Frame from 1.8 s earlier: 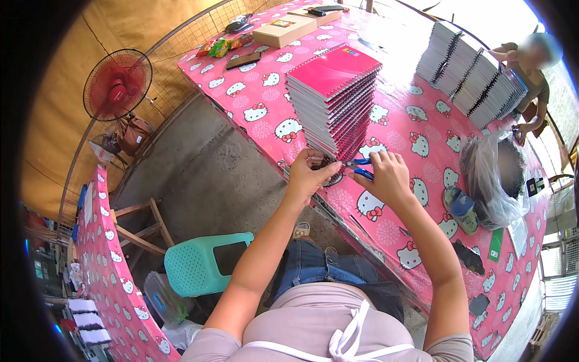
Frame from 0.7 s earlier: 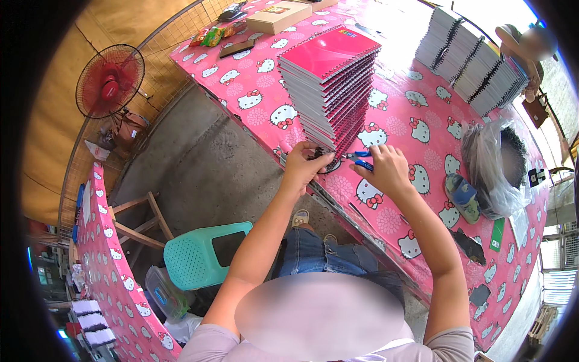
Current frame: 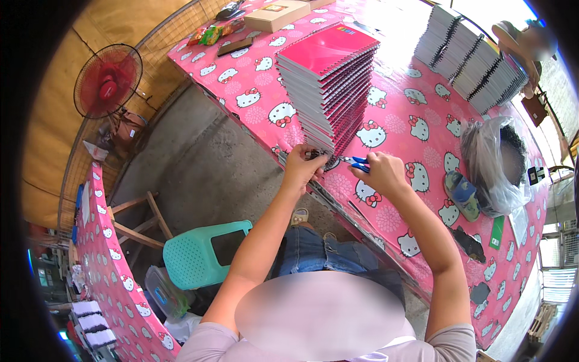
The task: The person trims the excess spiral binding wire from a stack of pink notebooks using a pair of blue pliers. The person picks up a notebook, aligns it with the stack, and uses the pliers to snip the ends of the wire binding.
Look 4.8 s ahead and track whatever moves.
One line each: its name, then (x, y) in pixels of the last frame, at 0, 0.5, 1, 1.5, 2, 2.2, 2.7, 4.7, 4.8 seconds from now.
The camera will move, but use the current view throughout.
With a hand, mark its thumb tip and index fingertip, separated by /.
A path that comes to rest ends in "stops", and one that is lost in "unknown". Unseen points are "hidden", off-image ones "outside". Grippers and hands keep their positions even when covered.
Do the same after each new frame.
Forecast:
bunch of black wire offcuts: (314, 155) (319, 157) (321, 160) (321, 162) (324, 163) (324, 163) (325, 165) hidden hidden
left hand: (329, 156)/(315, 149) (332, 160)/(318, 152) (333, 164)/(321, 151) (331, 165)/(319, 153) (333, 168)/(318, 155) (334, 166)/(322, 156) (335, 168)/(326, 159) unknown
right hand: (351, 167)/(370, 163) (354, 166)/(372, 161) (349, 168)/(367, 164) (349, 171)/(367, 158) (354, 173)/(372, 162) (348, 176)/(366, 167) (348, 173)/(365, 165) (323, 185)/(328, 163) (352, 179)/(360, 160)

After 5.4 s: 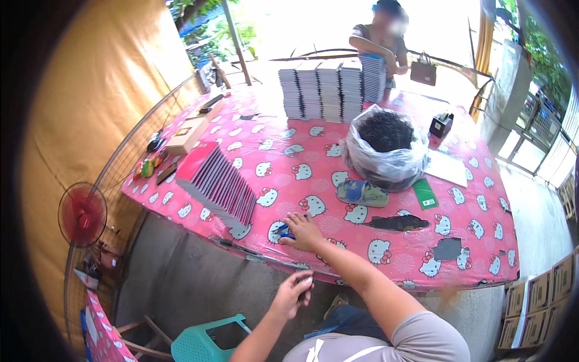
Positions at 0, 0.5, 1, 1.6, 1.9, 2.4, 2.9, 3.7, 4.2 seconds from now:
blue-handled pliers: (285, 233) (283, 233) (280, 233) (304, 227) (304, 227) (304, 227) (304, 227) (304, 227) (284, 230)
bunch of black wire offcuts: (305, 288) (380, 67) hidden hidden hidden hidden hidden hidden hidden
left hand: (310, 280)/(310, 272) (390, 68)/(379, 52) (300, 267)/(299, 259) (286, 269)/(285, 258) (310, 188)/(299, 179) (348, 126)/(345, 128) (334, 113)/(321, 109) (358, 167)/(347, 150) (166, 179)/(163, 162)
right hand: (281, 241)/(287, 216) (283, 242)/(284, 220) (281, 243)/(284, 222) (312, 249)/(316, 225) (425, 168)/(431, 167) (419, 135)/(420, 133) (422, 119)/(420, 119) (425, 106)/(435, 94) (292, 237)/(292, 213)

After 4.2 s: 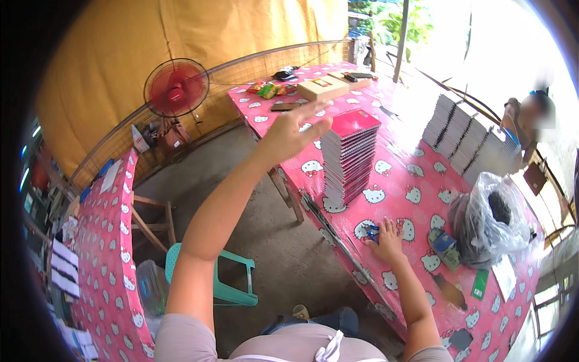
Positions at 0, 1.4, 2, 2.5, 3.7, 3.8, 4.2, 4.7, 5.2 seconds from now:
blue-handled pliers: (372, 233) (358, 148) (358, 155) (359, 158) (356, 174) (358, 169) (360, 169) (361, 174) (360, 174)
left hand: (333, 124)/(329, 104) (357, 147)/(375, 124) (355, 149)/(377, 126) (352, 150)/(379, 124) (351, 148)/(378, 124) (352, 148)/(380, 123) (353, 149)/(381, 124) (352, 147)/(379, 123) (348, 143)/(374, 119)
right hand: (367, 241)/(381, 222) (351, 175)/(362, 156) (350, 176)/(362, 161) (351, 179)/(362, 162) (354, 182)/(352, 189) (353, 184)/(356, 181) (358, 180)/(360, 185) (353, 188)/(359, 181) (351, 191)/(362, 177)

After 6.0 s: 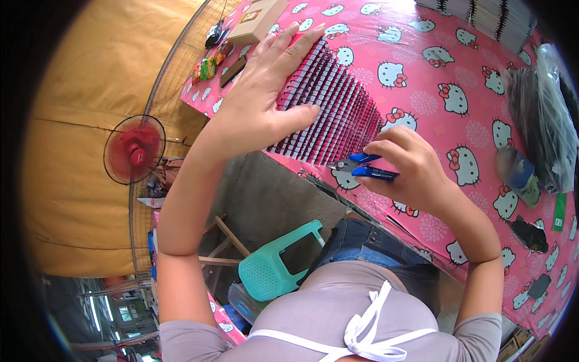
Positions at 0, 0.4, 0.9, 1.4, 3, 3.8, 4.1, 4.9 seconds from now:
left hand: (307, 110)/(313, 32) (301, 107)/(310, 30) (298, 108)/(299, 30) (281, 105)/(286, 33) (311, 152)/(345, 135) (314, 153)/(347, 141) (315, 153)/(346, 141) (317, 158)/(343, 143)
right hand: (365, 178)/(371, 153) (368, 184)/(375, 150) (361, 177)/(367, 166) (367, 169)/(373, 170) (363, 174)/(369, 152) (364, 175)/(371, 165) (372, 179)/(379, 155) (369, 177)/(379, 158)

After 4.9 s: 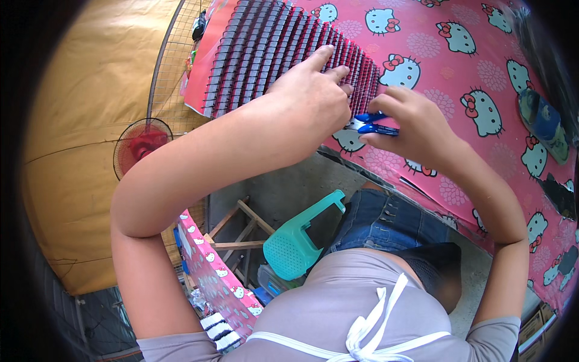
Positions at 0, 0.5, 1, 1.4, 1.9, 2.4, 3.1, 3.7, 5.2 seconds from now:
blue-handled pliers: (369, 124) (375, 124) (380, 125) (383, 133) (373, 122) (380, 124) (375, 128) (383, 132) (389, 128)
left hand: (302, 121)/(331, 100) (311, 119)/(340, 98) (311, 123)/(342, 102) (319, 122)/(355, 100) (318, 125)/(349, 103) (322, 124)/(358, 100) (327, 130)/(356, 106) (337, 132)/(367, 109) (340, 126)/(370, 106)
right hand: (369, 134)/(377, 110) (378, 136)/(381, 108) (379, 133)/(387, 103) (372, 127)/(392, 126) (375, 129)/(391, 119) (381, 132)/(389, 112) (377, 137)/(391, 130) (382, 137)/(399, 126) (390, 137)/(399, 117)

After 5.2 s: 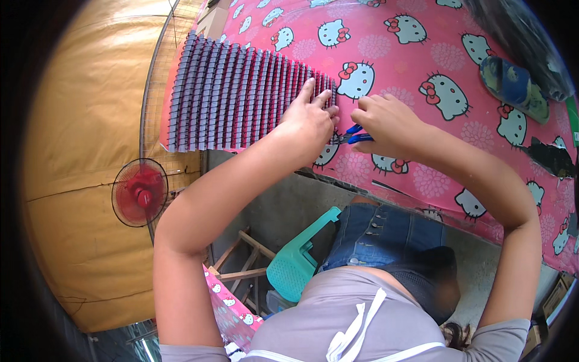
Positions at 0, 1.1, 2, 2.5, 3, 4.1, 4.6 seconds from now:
blue-handled pliers: (354, 136) (353, 138) (349, 141) (384, 120) hidden hidden hidden
stack of pink spiral notebooks: (241, 97) (241, 97) (241, 97) (241, 97) (292, 69) hidden (297, 82)
left hand: (306, 143)/(334, 118) (307, 141)/(333, 121) (311, 146)/(331, 120) (280, 177)/(283, 174) (307, 76)/(323, 72) (299, 82)/(308, 89) (276, 78)/(304, 75)
right hand: (356, 144)/(362, 122) (359, 146)/(358, 127) (353, 147)/(354, 130) (388, 138)/(383, 110) (335, 97)/(340, 99) (294, 129)/(302, 143) (392, 98)/(377, 105)

